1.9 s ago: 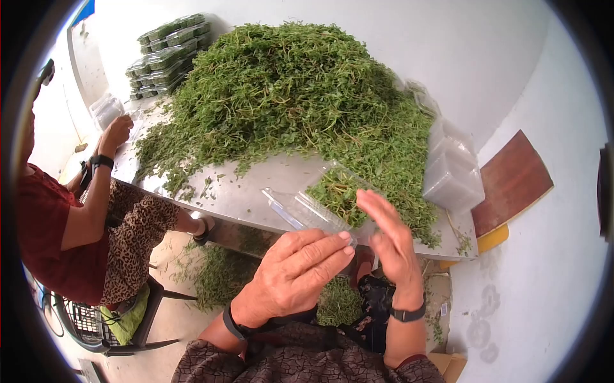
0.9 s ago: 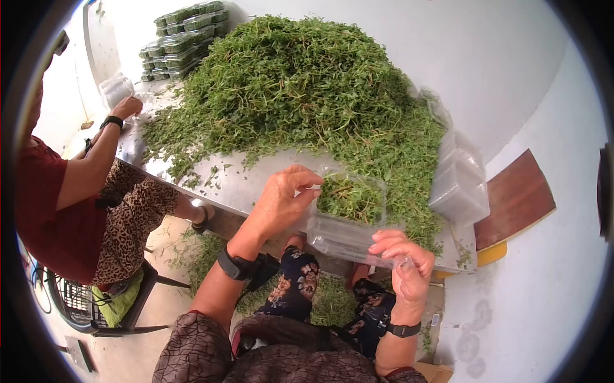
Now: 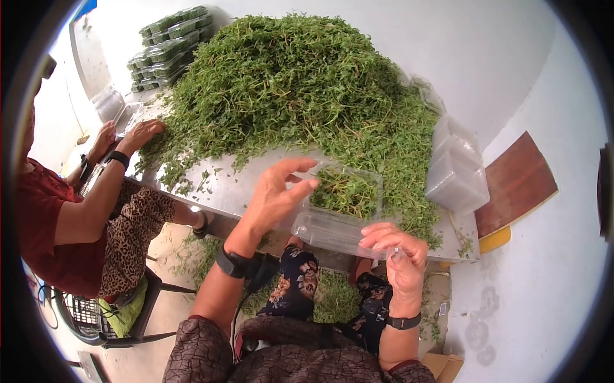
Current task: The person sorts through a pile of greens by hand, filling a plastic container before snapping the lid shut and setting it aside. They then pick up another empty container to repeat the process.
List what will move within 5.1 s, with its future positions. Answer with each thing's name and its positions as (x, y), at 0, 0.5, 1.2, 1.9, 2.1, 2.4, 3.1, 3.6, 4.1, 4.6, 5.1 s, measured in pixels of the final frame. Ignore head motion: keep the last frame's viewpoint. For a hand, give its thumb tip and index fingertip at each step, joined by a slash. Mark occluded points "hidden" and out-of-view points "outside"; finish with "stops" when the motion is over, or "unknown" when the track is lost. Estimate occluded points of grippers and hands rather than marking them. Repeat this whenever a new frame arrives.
clear plastic clamshell container with greens: (342, 207) (343, 214) (347, 195) (349, 199) (349, 202) (349, 212) (347, 220) (338, 244) (328, 223) (329, 209) (319, 226)
left hand: (314, 181)/(311, 163) (344, 198)/(340, 159) (293, 149)/(311, 156) (320, 183)/(314, 163) (320, 200)/(310, 162) (315, 223)/(313, 182) (312, 208)/(313, 198) (303, 205)/(308, 202) (300, 172)/(304, 173) (292, 151)/(297, 152) (246, 178)/(266, 182)
right hand: (391, 255)/(375, 251) (389, 262)/(374, 257) (406, 210)/(383, 217) (389, 187)/(383, 182) (393, 194)/(387, 187) (394, 207)/(389, 204) (395, 214)/(391, 211) (386, 222)/(388, 217) (377, 214)/(375, 198) (368, 228)/(367, 215) (371, 225)/(370, 223)

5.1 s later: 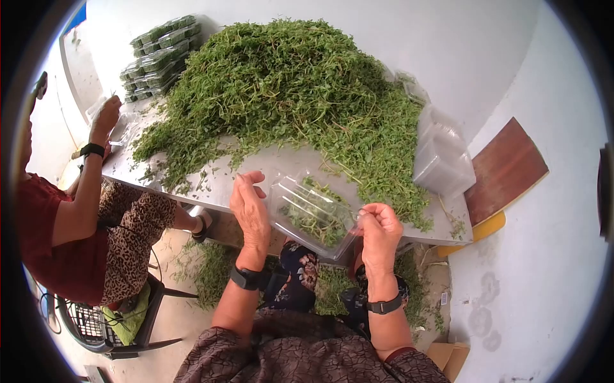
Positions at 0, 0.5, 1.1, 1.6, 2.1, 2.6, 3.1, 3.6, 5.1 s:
clear plastic clamshell container with greens: (313, 214) (313, 192) (297, 174) (291, 166) (293, 167) (293, 168) (294, 163) stops
small bunch of leafy greens: hidden hidden hidden hidden (367, 153) (387, 145) (331, 168) (316, 178) hidden
left hand: (242, 172)/(261, 176) (247, 168)/(266, 164) (308, 208)/(257, 170) (266, 182)/(249, 161) (270, 182)/(258, 164) (272, 181)/(261, 164) (275, 180)/(261, 165) stops
right hand: (362, 210)/(361, 208) (373, 203)/(377, 201) (344, 208)/(350, 206) (355, 163)/(352, 138) (371, 155)/(366, 148) (393, 138)/(389, 135) (340, 165)/(336, 158) (349, 190)/(345, 178) (325, 191)/(322, 186)

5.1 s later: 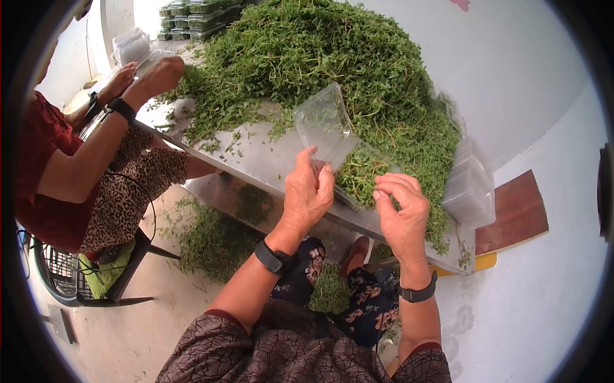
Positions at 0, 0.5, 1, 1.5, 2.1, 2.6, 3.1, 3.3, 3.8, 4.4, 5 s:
right hand: (377, 194)/(378, 188) (369, 190)/(364, 184) (376, 202)/(372, 194) (366, 199)/(364, 190) (369, 193)/(365, 189) (371, 191)/(368, 187) (378, 192)/(374, 180) (385, 202)/(385, 182) (347, 206)/(357, 185) (377, 197)/(380, 180) (381, 195)/(384, 181)

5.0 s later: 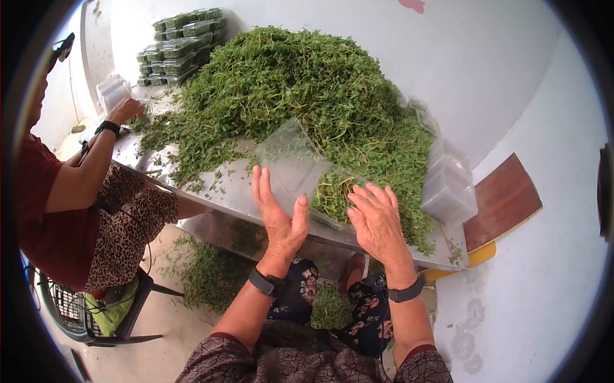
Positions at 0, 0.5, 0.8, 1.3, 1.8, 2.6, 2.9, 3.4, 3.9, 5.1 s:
left hand: (300, 196)/(266, 168) (343, 210)/(342, 197) (343, 209)/(336, 200) (336, 212)/(333, 199) (336, 211)/(333, 198) (336, 214)/(331, 193) (340, 214)/(333, 189) (337, 214)/(331, 184) (357, 206)/(352, 180) (345, 206)/(343, 198)
right hand: (351, 210)/(353, 197) (345, 210)/(347, 193) (348, 207)/(353, 198) (363, 200)/(361, 187) (342, 202)/(341, 188) (375, 210)/(369, 198) (370, 228)/(369, 218) (365, 231)/(368, 221) stops

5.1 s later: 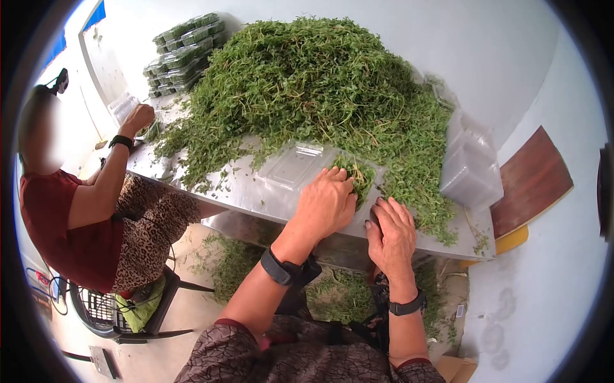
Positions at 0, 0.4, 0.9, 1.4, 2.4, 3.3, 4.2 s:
left hand: (350, 196)/(348, 186) (355, 186)/(353, 167) (361, 198)/(356, 180) stops
right hand: (371, 223)/(376, 208) (372, 224)/(376, 209) (372, 226)/(376, 211) (379, 176)/(380, 165) (360, 164)/(356, 159) (375, 169)/(369, 165) (408, 207)/(407, 202)

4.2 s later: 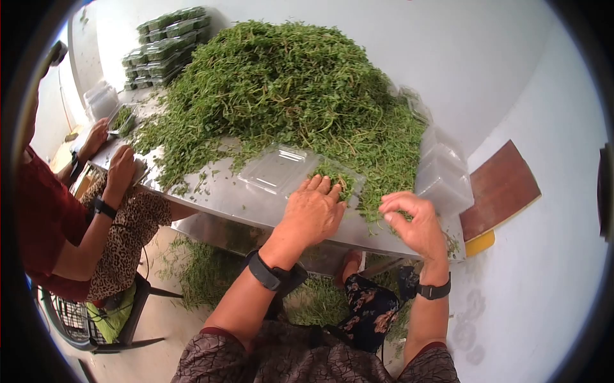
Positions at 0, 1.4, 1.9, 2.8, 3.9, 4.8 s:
long-stemmed green sprig: hidden hidden hidden (386, 154) (332, 175) (330, 175)
left hand: (342, 205)/(336, 186) (314, 271)/(320, 262) (298, 276)/(298, 274) (300, 260)/(303, 261) stops
right hand: (389, 214)/(389, 209) (391, 217)/(387, 209) (384, 158)/(383, 135) (389, 150)/(389, 149) (363, 180)/(364, 167) (349, 188)/(348, 180)

